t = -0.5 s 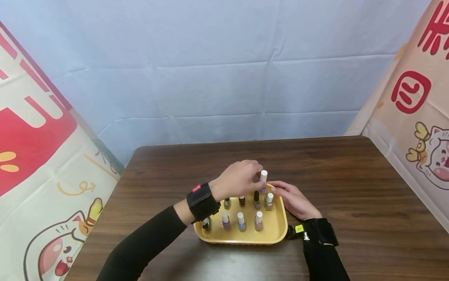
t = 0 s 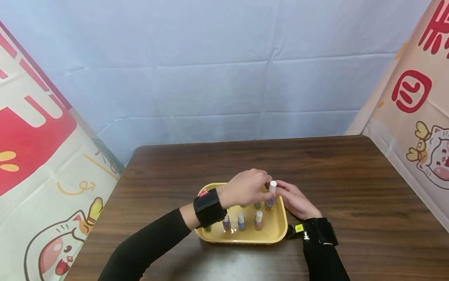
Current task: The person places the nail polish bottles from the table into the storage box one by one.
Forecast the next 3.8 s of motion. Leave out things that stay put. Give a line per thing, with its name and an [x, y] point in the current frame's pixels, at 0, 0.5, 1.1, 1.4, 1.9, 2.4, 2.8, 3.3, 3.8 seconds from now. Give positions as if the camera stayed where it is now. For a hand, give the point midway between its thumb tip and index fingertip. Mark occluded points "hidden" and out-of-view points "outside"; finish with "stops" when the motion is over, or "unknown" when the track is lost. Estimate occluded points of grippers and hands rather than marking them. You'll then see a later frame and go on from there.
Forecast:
purple nail polish bottle with white cap: [272, 193] [275, 202] [278, 211] [277, 215] stops
left hand: [275, 193] [278, 203] [279, 211] [278, 216] [277, 217] [276, 217] [276, 217] [277, 217] [283, 205]

